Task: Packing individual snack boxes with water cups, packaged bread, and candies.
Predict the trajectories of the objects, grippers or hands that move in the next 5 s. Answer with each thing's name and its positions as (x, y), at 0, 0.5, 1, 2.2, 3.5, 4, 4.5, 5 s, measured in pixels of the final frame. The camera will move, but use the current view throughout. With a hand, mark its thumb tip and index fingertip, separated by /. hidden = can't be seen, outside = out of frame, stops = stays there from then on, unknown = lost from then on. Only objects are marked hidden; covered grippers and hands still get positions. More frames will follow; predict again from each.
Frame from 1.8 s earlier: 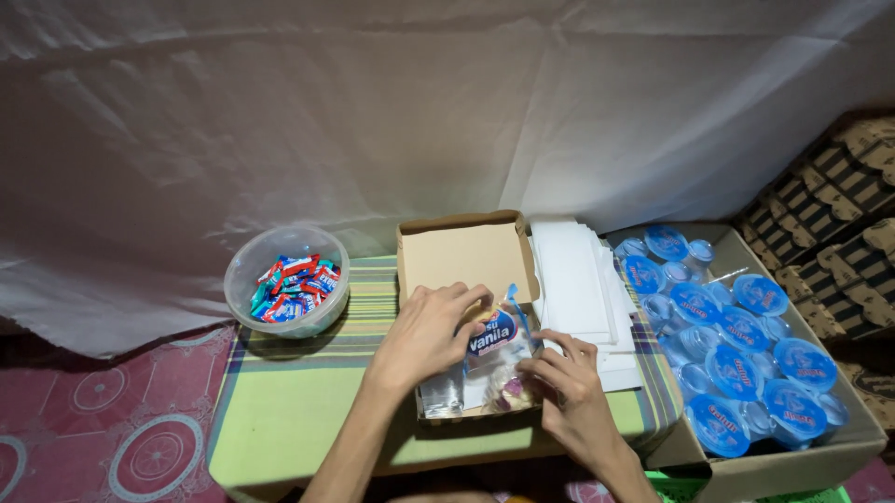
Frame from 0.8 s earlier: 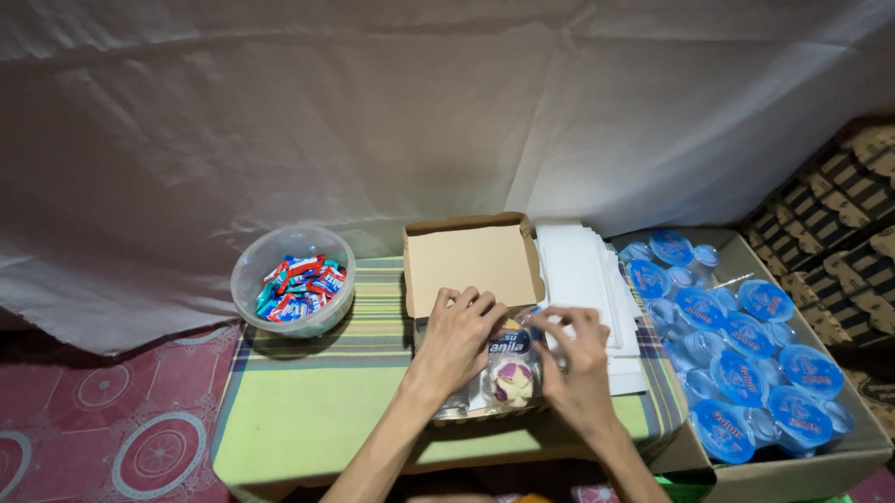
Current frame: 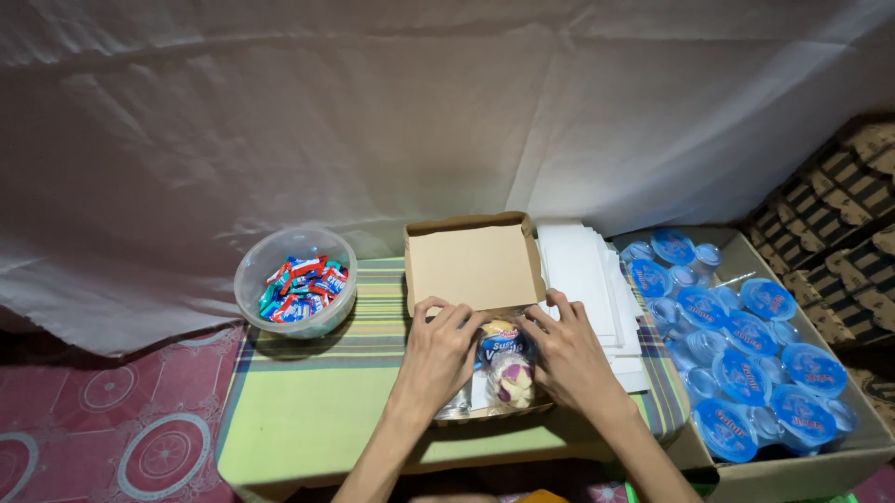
red and blue wrapped candy: hidden hidden hidden (411, 317) (476, 363) (482, 360) (484, 357) (477, 369)
left hand: (472, 341)/(482, 319) (396, 301)/(401, 282) (302, 299)/(315, 280) (429, 329)/(414, 300) (457, 372)/(469, 351) (463, 371)/(467, 361) (474, 362)/(474, 341) (474, 374)/(471, 360)
right hand: (542, 364)/(524, 316) (576, 349)/(562, 330) (575, 353)/(567, 346) (576, 354)/(568, 350) stops

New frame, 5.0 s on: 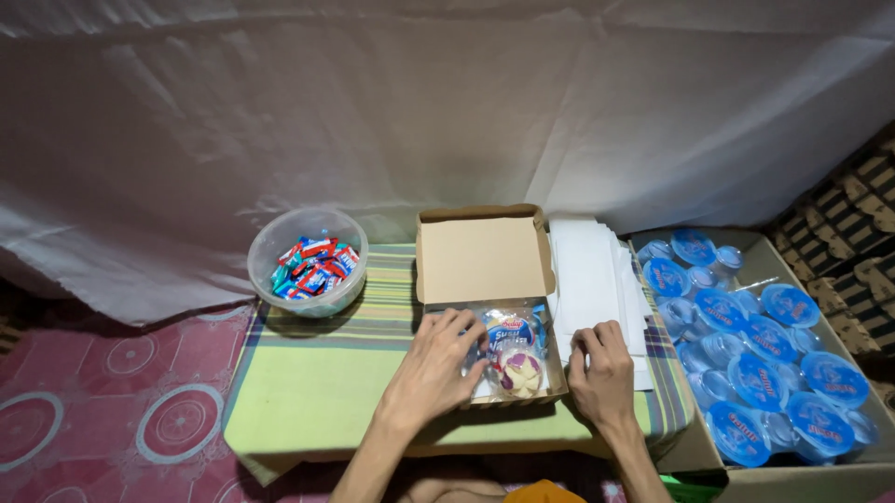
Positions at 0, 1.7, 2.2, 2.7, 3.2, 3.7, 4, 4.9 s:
brown printed cardboard snack box: (488, 307) (488, 307) (488, 307) (488, 307) (488, 307) (488, 307) (488, 307) (498, 329)
red and blue wrapped candy: (484, 358) (484, 382) stops
right hand: (580, 350)/(575, 346) (625, 457)/(662, 422) unknown

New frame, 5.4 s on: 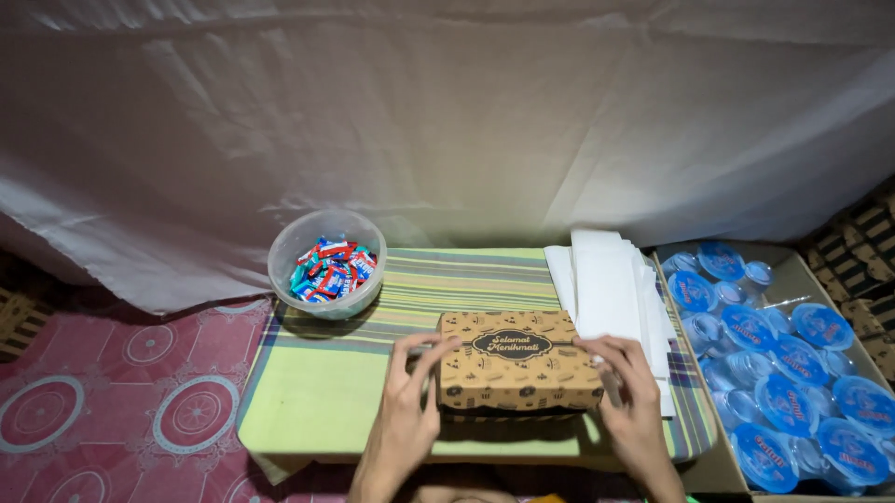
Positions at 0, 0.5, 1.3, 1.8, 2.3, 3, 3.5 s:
brown printed cardboard snack box: (517, 361) (512, 365) (507, 366) (439, 388) (111, 377) (222, 325) (240, 304)
left hand: (437, 387)/(460, 341) (457, 427)/(465, 391) (459, 424)/(457, 405) (440, 468)/(391, 433) (123, 422)/(57, 425) (232, 338)/(197, 336) (258, 323)/(231, 321)
right hand: (594, 387)/(577, 342) (580, 424)/(584, 408) (559, 396)/(573, 356) (504, 441)/(530, 394) (487, 418)/(485, 397) (480, 421)/(477, 402) (481, 422)/(478, 400)

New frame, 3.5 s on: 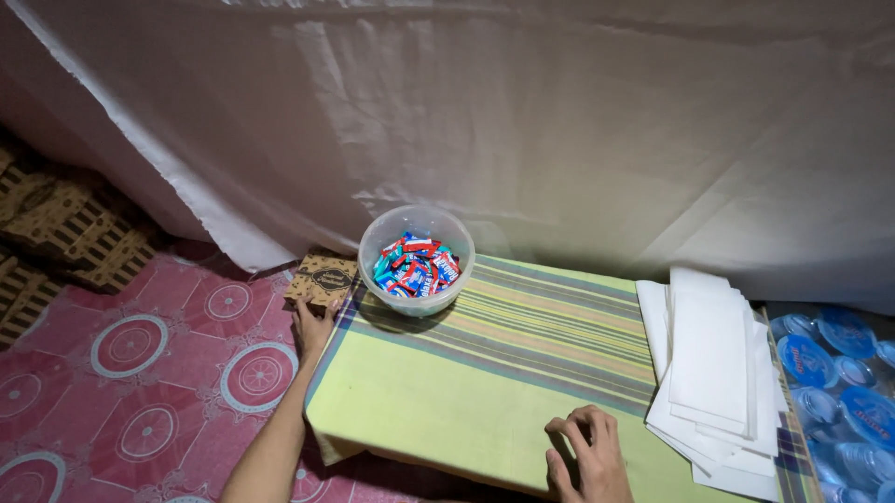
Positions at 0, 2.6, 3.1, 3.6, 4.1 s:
brown printed cardboard snack box: (324, 282) hidden hidden (354, 297) (354, 297)
brown printed cardboard snack box: hidden outside (792, 383) (581, 385) (575, 380)
right hand: (549, 453)/(549, 429) outside outside/(894, 426) (653, 362)/(651, 333) (615, 465)/(656, 390)

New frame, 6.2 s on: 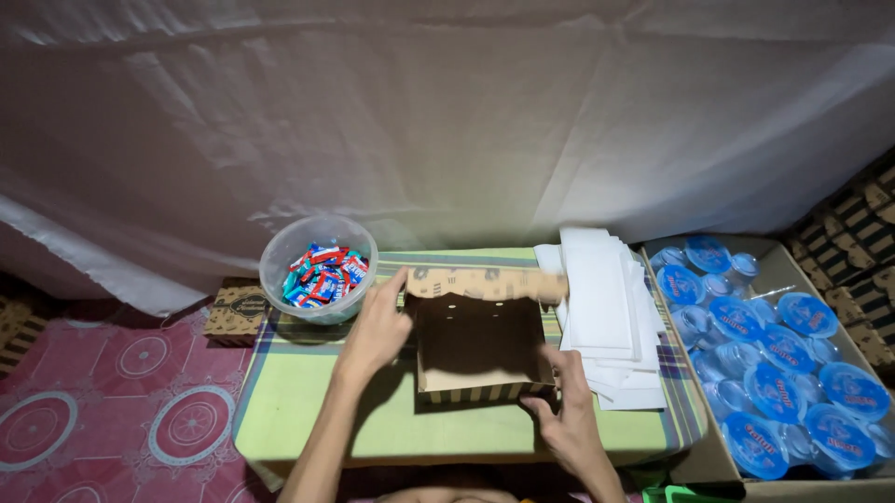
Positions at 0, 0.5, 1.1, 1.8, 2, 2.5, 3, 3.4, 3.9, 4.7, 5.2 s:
brown printed cardboard snack box: (482, 335) (478, 311) (475, 306) (478, 307) (471, 304) stops
white paper napkin: (597, 291) (597, 291) (597, 291) (613, 304) (623, 302) (675, 277) (514, 344) (513, 329) (538, 314) (526, 335) (526, 326)
left hand: (401, 313)/(407, 271) (441, 277)/(410, 257) (420, 328)/(405, 288) (425, 324)/(410, 293) (410, 340)/(395, 302) (479, 359)/(482, 345) (492, 363)/(492, 328) (507, 363)/(501, 334) (516, 370)/(509, 339) (505, 357)/(493, 347) (472, 344)/(431, 304)
right hand: (529, 403)/(537, 348) (530, 401)/(535, 356) (517, 407)/(530, 353) (639, 328)/(655, 302) (650, 332)/(664, 306) (708, 302)/(707, 278) (568, 352)/(562, 334) (538, 356)/(528, 340) (521, 364)/(520, 330) (536, 358)/(524, 336) (570, 340)/(554, 307)

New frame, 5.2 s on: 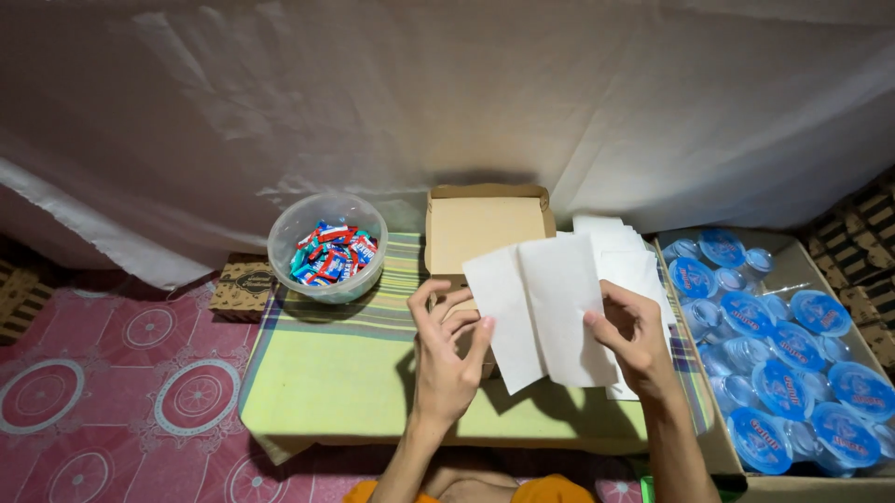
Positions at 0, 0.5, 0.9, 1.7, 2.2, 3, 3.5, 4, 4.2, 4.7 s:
white paper napkin: (540, 312) (523, 304) (509, 292) (532, 289) (510, 281) (509, 303) (508, 313) (517, 318) (511, 326) (504, 329)
left hand: (487, 325)/(446, 283) (474, 320)/(440, 277) (467, 323)/(435, 282) (485, 337)/(440, 274) (508, 315)/(445, 265) (484, 284)/(504, 252) (480, 296)/(502, 267) (487, 310)/(503, 281) (486, 325)/(496, 294) (482, 313)/(486, 285)
right hand: (587, 327)/(571, 293) (574, 281)/(572, 285) (547, 266)/(542, 261) (555, 290)/(557, 273) (553, 277)/(579, 230) (508, 344)/(512, 343) (532, 346)/(534, 325) (529, 336)/(536, 328) (537, 335)/(534, 323) (538, 304)/(535, 291)

